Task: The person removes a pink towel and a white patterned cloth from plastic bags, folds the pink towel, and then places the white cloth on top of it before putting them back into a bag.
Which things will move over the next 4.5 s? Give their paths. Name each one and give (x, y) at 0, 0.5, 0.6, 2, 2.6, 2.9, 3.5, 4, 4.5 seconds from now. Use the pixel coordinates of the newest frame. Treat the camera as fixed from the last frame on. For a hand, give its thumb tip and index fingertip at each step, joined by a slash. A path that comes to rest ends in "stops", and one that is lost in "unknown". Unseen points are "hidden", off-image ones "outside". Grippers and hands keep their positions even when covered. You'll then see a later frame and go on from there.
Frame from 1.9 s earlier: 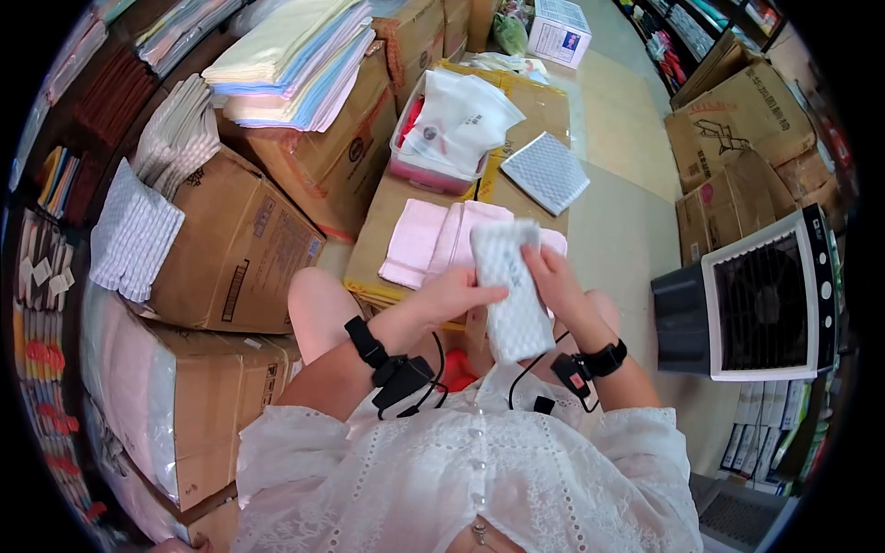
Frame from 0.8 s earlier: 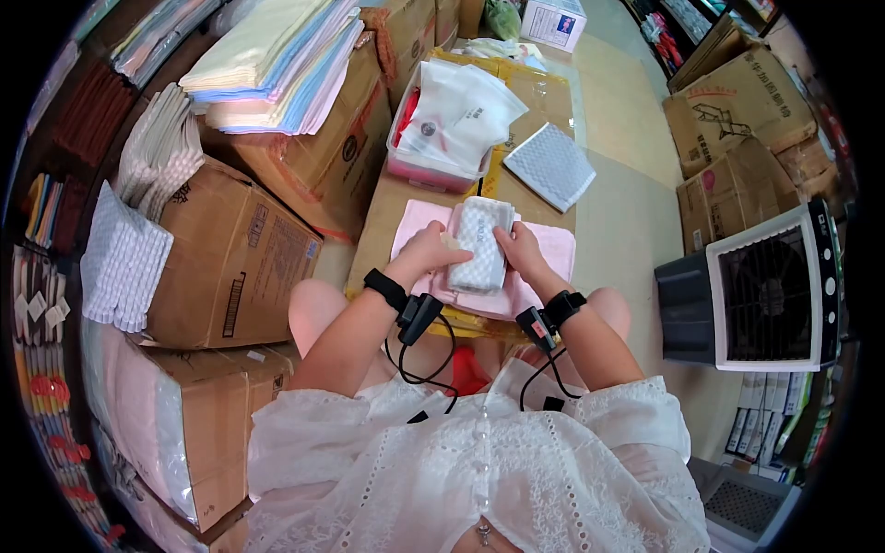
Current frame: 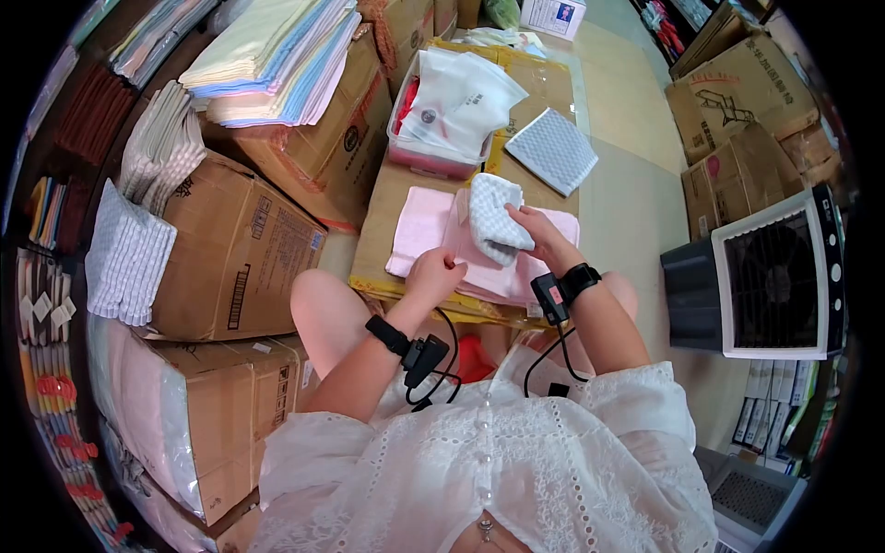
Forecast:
white patterned cloth in plastic sleeve: (495, 217) (544, 182) (551, 180) (494, 230) (512, 258) (512, 289) (486, 239) (507, 291) (496, 252)
folded pink towel: (487, 252) (487, 252) (487, 252) (506, 241) (540, 208) (529, 238) (491, 244) (520, 229) (512, 216)
left hand: (465, 264)/(448, 265) (457, 271)/(434, 252) (458, 271)/(434, 253) (493, 251)/(484, 230) (497, 300)/(489, 256) (437, 302)/(440, 234) (469, 211)/(464, 203) (491, 257)/(499, 233) (478, 218)/(484, 209)
right hand: (508, 202)/(501, 208) (542, 176)/(528, 174) (544, 176)/(530, 174) (506, 212)/(524, 219) (537, 232)/(528, 204) (532, 264)/(520, 224) (488, 217)/(489, 207) (532, 263)/(521, 220) (510, 223)/(508, 211)

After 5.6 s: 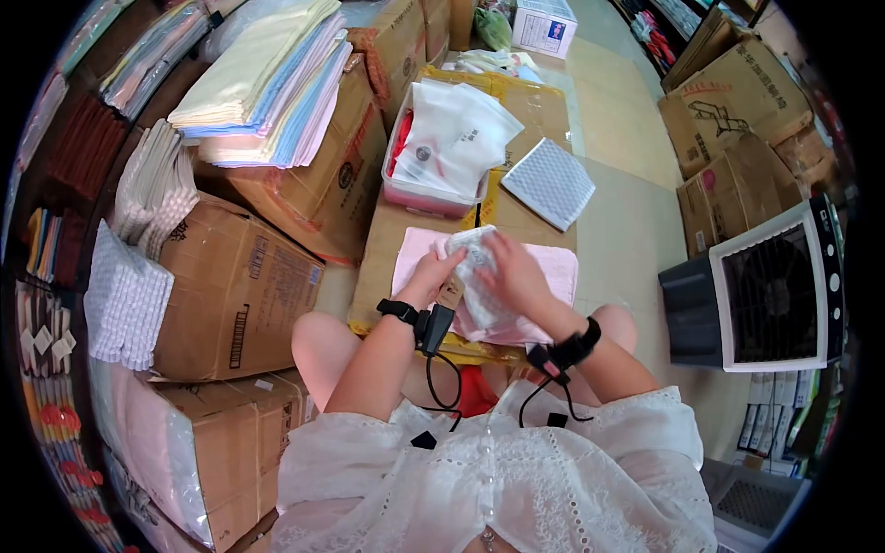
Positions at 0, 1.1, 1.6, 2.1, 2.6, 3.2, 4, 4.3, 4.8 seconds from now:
white patterned cloth in plastic sleeve: (480, 279) (475, 278) (474, 271) (474, 276) (469, 283) (474, 284) (472, 280) (471, 279) (454, 297)
folded pink towel: (478, 293) (470, 284) (468, 279) (468, 283) (463, 290) (468, 289) (467, 286) (466, 285) (450, 306)
red ribbon strip: hidden hidden hidden (374, 126) (452, 258) (460, 281) stops
frosted plastic bag: (458, 140) (458, 140) (458, 140) (458, 140) (458, 140) (458, 140) (458, 140) (461, 140) (400, 199)
left hand: (466, 247)/(460, 246) (494, 304)/(486, 267) (490, 304)/(483, 267) (494, 302)/(486, 267) (427, 249)/(426, 243) (446, 278)/(439, 282) (445, 277)/(437, 280) (447, 275)/(438, 280) (366, 212)/(404, 212)
right hand: (480, 268)/(489, 235) (443, 169)/(441, 169) (405, 159)/(401, 149) (407, 123)/(412, 127) (482, 237)/(482, 246) (471, 257)/(480, 257) (499, 144)/(516, 150) (504, 119)/(511, 122) (431, 256)/(427, 246)

